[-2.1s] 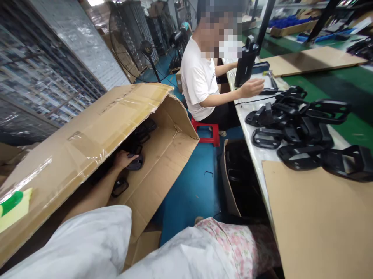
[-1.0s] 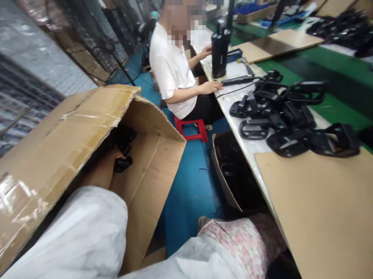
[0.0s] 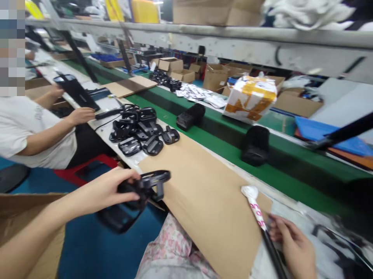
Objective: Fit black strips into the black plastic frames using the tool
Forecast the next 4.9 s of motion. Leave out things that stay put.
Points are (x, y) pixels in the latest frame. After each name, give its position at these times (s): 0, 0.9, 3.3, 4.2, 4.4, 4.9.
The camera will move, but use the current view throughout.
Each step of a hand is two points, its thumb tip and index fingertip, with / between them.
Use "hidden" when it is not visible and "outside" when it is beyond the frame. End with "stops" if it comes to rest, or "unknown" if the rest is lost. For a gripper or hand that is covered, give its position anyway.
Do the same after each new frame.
black plastic frame: (119, 213) (195, 185) hidden (252, 189) (254, 193) (243, 184)
black plastic frame: (139, 190) (211, 163) stops
black plastic frame: (155, 183) (224, 167) stops
thin black strip: hidden hidden (321, 229) (263, 192) (267, 193) hidden
left hand: (150, 190)/(151, 178) (191, 176)/(198, 175) unknown
right hand: (276, 218)/(272, 218) (278, 220)/(269, 219) (335, 211)/(331, 211) (272, 187)/(270, 176) (270, 190)/(267, 179) (237, 236)/(240, 225)

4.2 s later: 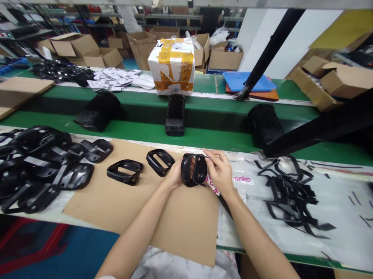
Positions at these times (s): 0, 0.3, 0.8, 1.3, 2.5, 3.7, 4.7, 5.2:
black plastic frame: (193, 170) (197, 172) (188, 167) (200, 169) (196, 162) (200, 172) (198, 170) (204, 175)
thin black strip: (202, 167) (205, 168) hidden hidden hidden (209, 170) (211, 167) (210, 172)
right hand: (209, 158)/(203, 149) (207, 162)/(200, 154) (189, 227)/(187, 216) (211, 252)/(186, 225) (221, 250)/(206, 233) (210, 162)/(209, 162) (219, 158)/(218, 158) (212, 162)/(210, 161)

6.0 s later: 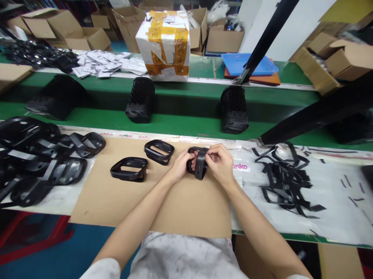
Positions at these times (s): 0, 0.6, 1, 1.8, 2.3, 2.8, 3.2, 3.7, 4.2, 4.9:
black plastic frame: (199, 163) (204, 164) (203, 164) (202, 169) (202, 168) (203, 168) (205, 174) (208, 175) (210, 165) (211, 169)
left hand: (196, 155)/(197, 154) (193, 148)/(195, 156) (194, 148)/(196, 156) (194, 148)/(198, 159) (195, 147)/(198, 157) (200, 152)/(202, 156) (196, 150)/(196, 163) (198, 152)/(194, 165) (203, 163)/(197, 168) (202, 165)/(197, 173)
right hand: (206, 152)/(207, 155) (204, 153)/(200, 148) (204, 154)/(200, 147) (205, 155)/(203, 154) (207, 153)/(205, 153) (206, 154)/(206, 154) (207, 159)/(206, 159) (204, 161)/(206, 160) (216, 154)/(215, 151) (214, 160)/(213, 159)

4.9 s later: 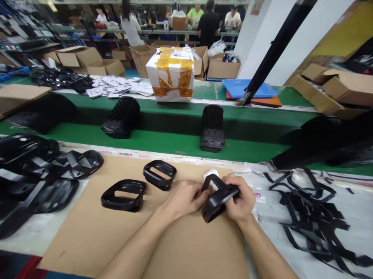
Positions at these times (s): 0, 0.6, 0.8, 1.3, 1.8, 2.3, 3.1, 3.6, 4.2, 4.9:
black plastic frame: (219, 199) (208, 198) (201, 194) (205, 186) (205, 186) (205, 183) (205, 183) (201, 193) (196, 207) (200, 187)
hammer with white-wrapped head: (211, 176) (230, 207) (243, 212) (229, 230) (228, 232) (225, 230) (253, 227) (249, 211) (205, 173) (216, 169)
left hand: (207, 192)/(202, 202) (190, 189)/(190, 194) (189, 187)/(186, 191) (190, 185)/(186, 188) (190, 183)/(187, 183) stops
right hand: (222, 188)/(221, 187) (234, 222)/(234, 207) (248, 227)/(244, 220) (239, 247)/(227, 230) (235, 249)/(227, 228) (235, 252)/(230, 232) (250, 249)/(243, 228) (238, 232)/(239, 225) (198, 194)/(201, 187) (201, 189)/(208, 180)

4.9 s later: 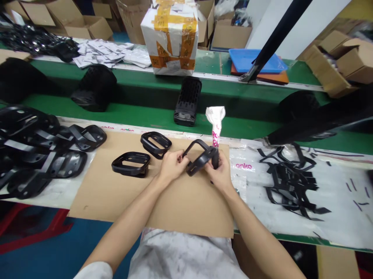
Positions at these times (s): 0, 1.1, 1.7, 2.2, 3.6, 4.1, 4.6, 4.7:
black plastic frame: (200, 159) (191, 158) (205, 160) (202, 158) hidden (188, 170) (198, 171) (203, 171)
hammer with white-wrapped head: (215, 143) hidden (224, 197) (226, 191) (236, 171) (224, 175) (211, 150) (211, 150)
left hand: (186, 157)/(182, 164) (187, 155)/(187, 159) stops

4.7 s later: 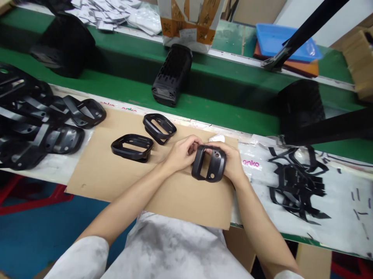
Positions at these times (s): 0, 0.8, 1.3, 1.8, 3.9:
black plastic frame: (209, 164) (210, 144) (209, 135) (215, 141) (91, 146)
left hand: (203, 150)/(201, 147) (210, 152)/(205, 150) (199, 151)/(195, 150) (201, 153)/(198, 150) (72, 156)/(69, 147)
right hand: (206, 150)/(204, 146) (218, 149)/(212, 161) (220, 145)/(213, 152) (215, 147)/(212, 151) (210, 149)/(208, 150)

